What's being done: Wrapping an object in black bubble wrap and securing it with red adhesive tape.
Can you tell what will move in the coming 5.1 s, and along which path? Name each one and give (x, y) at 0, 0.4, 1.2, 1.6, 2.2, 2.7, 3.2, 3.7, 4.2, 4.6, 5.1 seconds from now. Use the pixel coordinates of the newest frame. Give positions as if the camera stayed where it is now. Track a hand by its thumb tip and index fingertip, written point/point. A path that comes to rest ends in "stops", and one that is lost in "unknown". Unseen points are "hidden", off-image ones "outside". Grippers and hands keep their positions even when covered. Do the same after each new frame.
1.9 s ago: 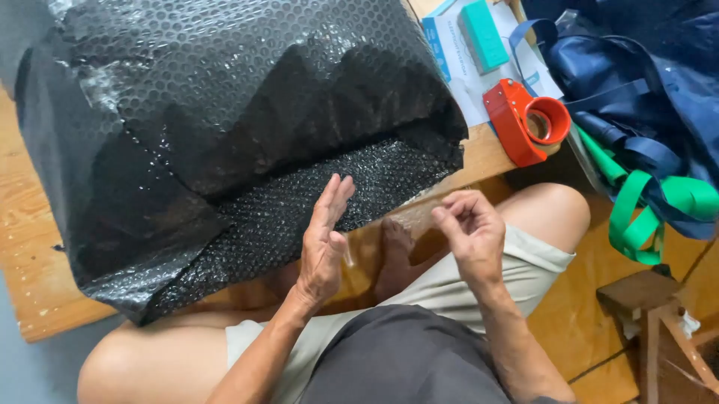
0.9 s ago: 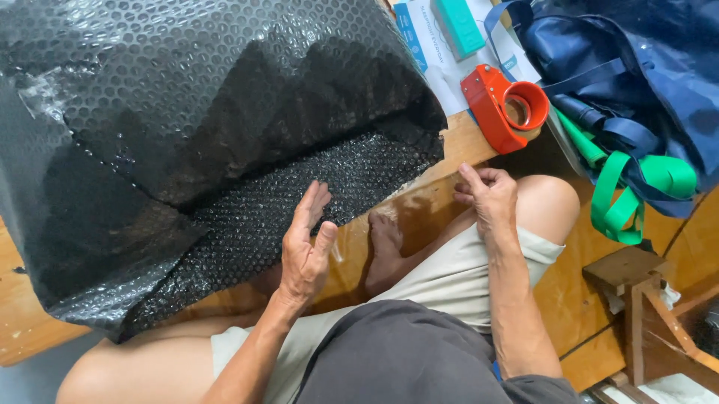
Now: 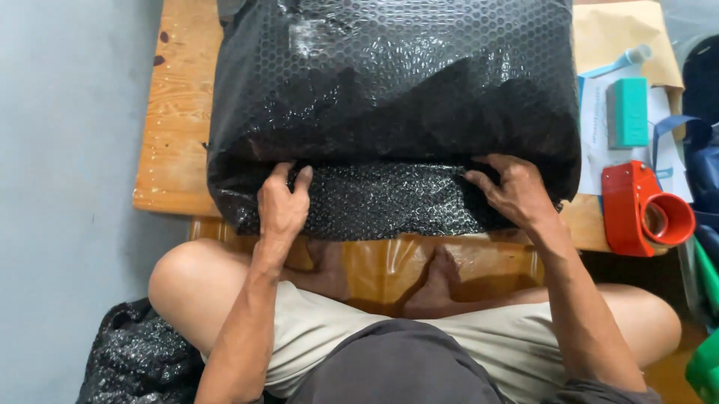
black bubble-wrapped package: (393, 107) (386, 106) (393, 109) (388, 104) (377, 111) (372, 119) (379, 120) (380, 116) (379, 114) stops
left hand: (312, 174)/(300, 166) (212, 179)/(168, 166) (233, 168)/(208, 159) (244, 171)/(208, 163) (249, 170)/(209, 166) (229, 185)/(221, 183) (230, 171)/(214, 171) (268, 176)/(187, 160) (351, 180)/(356, 162) (367, 191)/(371, 156) (416, 184)/(406, 161)
right hand: (469, 177)/(478, 166) (383, 205)/(384, 187) (280, 204)/(285, 176) (324, 194)/(327, 163) (535, 163)/(553, 167) (545, 172)/(561, 156) (540, 169)/(555, 161) (506, 169)/(590, 143) (400, 233)/(395, 242) (411, 225)/(400, 242) (410, 228)/(398, 237)

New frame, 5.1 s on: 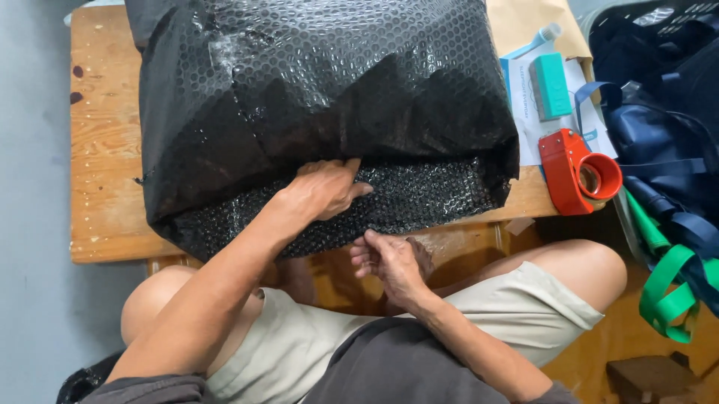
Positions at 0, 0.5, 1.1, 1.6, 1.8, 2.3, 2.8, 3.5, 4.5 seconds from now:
black bubble-wrapped package: (326, 118) (327, 117) (330, 114) (332, 108) (334, 98) (330, 104) (328, 111) (321, 83) (323, 74)
left hand: (365, 188)/(353, 166) (366, 190)/(355, 169) (350, 195)/(359, 190) (349, 174)/(359, 171) (355, 157)/(349, 151) (257, 173)/(237, 129) (262, 167)/(255, 142) (283, 153)/(258, 162) (260, 164)/(257, 160)
right hand: (369, 232)/(359, 242) (360, 235)/(359, 220) (373, 219)/(373, 221) (380, 192)/(374, 192) (381, 172)/(376, 168) (373, 187)/(365, 180) (364, 200)/(360, 193) (354, 121)/(357, 123) (390, 134)/(398, 133)

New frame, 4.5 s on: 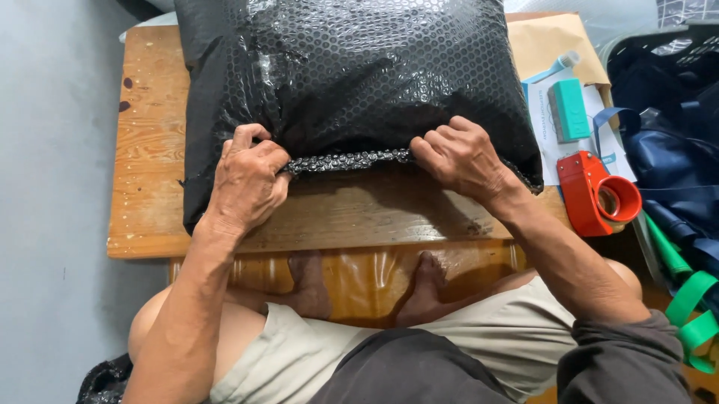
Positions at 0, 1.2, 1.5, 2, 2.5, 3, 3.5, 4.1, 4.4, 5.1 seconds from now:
black bubble-wrapped package: (354, 90) (354, 92) (354, 92) (355, 96) (352, 100) (345, 103) (344, 101) (345, 102) (342, 102) (345, 109)
left hand: (288, 171)/(285, 167) (365, 138)/(354, 122) (363, 136)/(350, 121) (360, 129)/(348, 120) (360, 133)/(345, 126) (357, 130)/(343, 124) (353, 130)/(339, 123) (353, 129)/(339, 122) (352, 127)/(340, 121) (350, 126)/(337, 117)
right hand: (415, 148)/(422, 148) (405, 136)/(415, 124) (411, 131)/(418, 121) (399, 118)/(434, 91) (453, 151)/(461, 80) (512, 199)/(539, 166) (527, 181)/(533, 177) (531, 176)/(534, 171) (546, 168)/(550, 162) (537, 246)/(516, 241)

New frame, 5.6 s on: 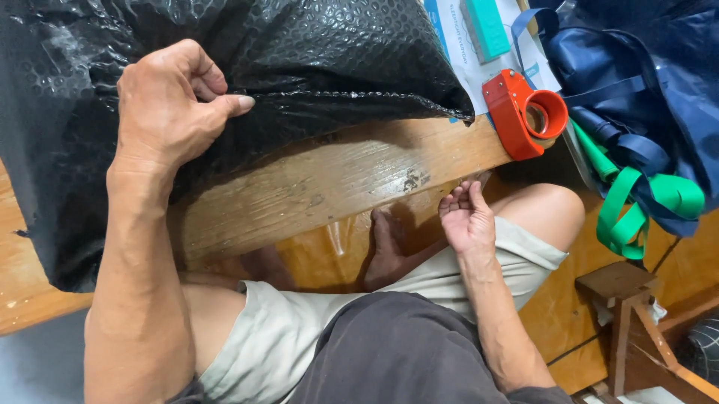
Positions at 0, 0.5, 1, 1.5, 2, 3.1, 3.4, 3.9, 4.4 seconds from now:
black bubble-wrapped package: (219, 84) (218, 83) (226, 82) (210, 79) (213, 77) (219, 68) stops
piece of clear tape: (476, 181) (480, 180) (349, 209) (273, 119) (267, 110) (260, 94) stops
left hand: (238, 105)/(217, 98) (242, 103)/(222, 96) (242, 102)/(228, 87) (246, 103)/(229, 88) (245, 100)/(229, 88) (258, 110)/(231, 79) (256, 104)/(231, 82) (252, 95)/(218, 74) (251, 84)/(219, 72)
right hand: (478, 183)/(472, 185) (486, 186)/(483, 185) (331, 192)/(339, 180) (289, 113)/(295, 104) (277, 102)/(281, 97) (288, 101)/(269, 41) (284, 84)/(288, 29) (262, 91)/(306, 0) (273, 88)/(306, 7)

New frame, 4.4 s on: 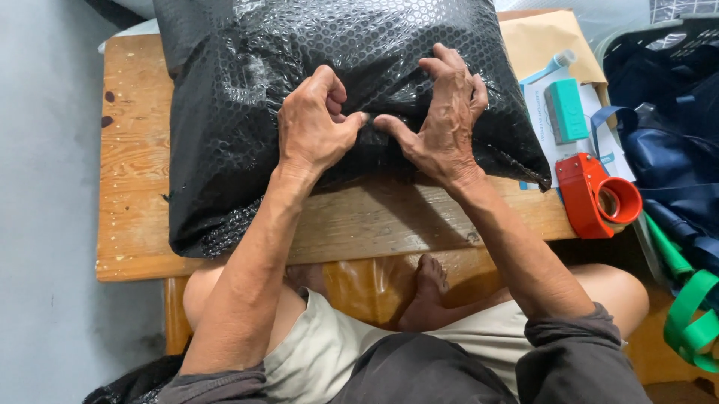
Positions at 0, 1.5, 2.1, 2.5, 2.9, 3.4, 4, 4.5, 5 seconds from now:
piece of clear tape: (372, 123) (377, 126) (381, 127) (354, 138) stops
left hand: (359, 115)/(340, 103) (365, 123)/(345, 102) (371, 123)/(344, 103) (370, 125)/(343, 106) (362, 124)/(345, 108) (356, 120)/(344, 108) (271, 167)/(256, 174) (205, 226)/(182, 207) (199, 229)/(167, 197)
right hand: (374, 121)/(420, 63) (380, 127)/(411, 74) (355, 148)/(408, 71) (403, 139)/(409, 80) (406, 124)/(412, 86) (380, 140)/(409, 79) (349, 155)/(356, 113) (253, 198)/(268, 189) (235, 221)/(232, 215)

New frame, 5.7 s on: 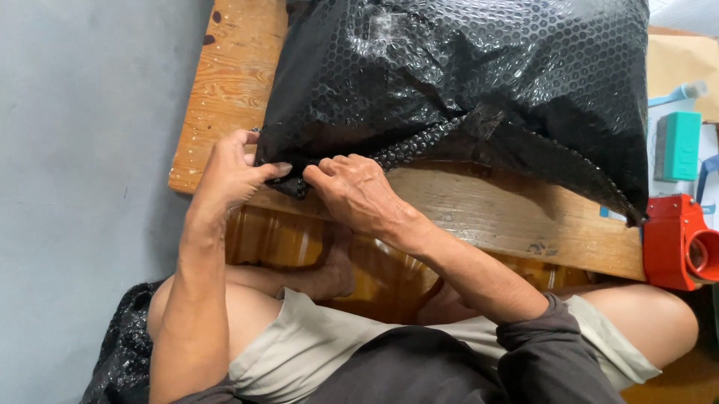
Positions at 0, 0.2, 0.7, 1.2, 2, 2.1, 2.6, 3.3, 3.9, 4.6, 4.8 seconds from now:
left hand: (290, 165)/(266, 135) (292, 168)/(269, 144) (277, 165)/(266, 148) (262, 149)/(258, 150) (356, 164)/(354, 139) (351, 152)/(354, 149) (365, 163)/(361, 173) (347, 171)/(354, 164) (340, 148)/(342, 145) (318, 152)/(284, 116) (300, 145)/(286, 124)
right hand: (314, 176)/(317, 182) (306, 171)/(313, 176) (284, 134)/(296, 142) (355, 136)/(353, 123) (384, 151)/(369, 147) (380, 153)/(365, 150) (385, 163)/(378, 156) (389, 133)/(389, 138) (384, 130)/(387, 125) (375, 106)/(387, 111) (397, 109)/(438, 81)

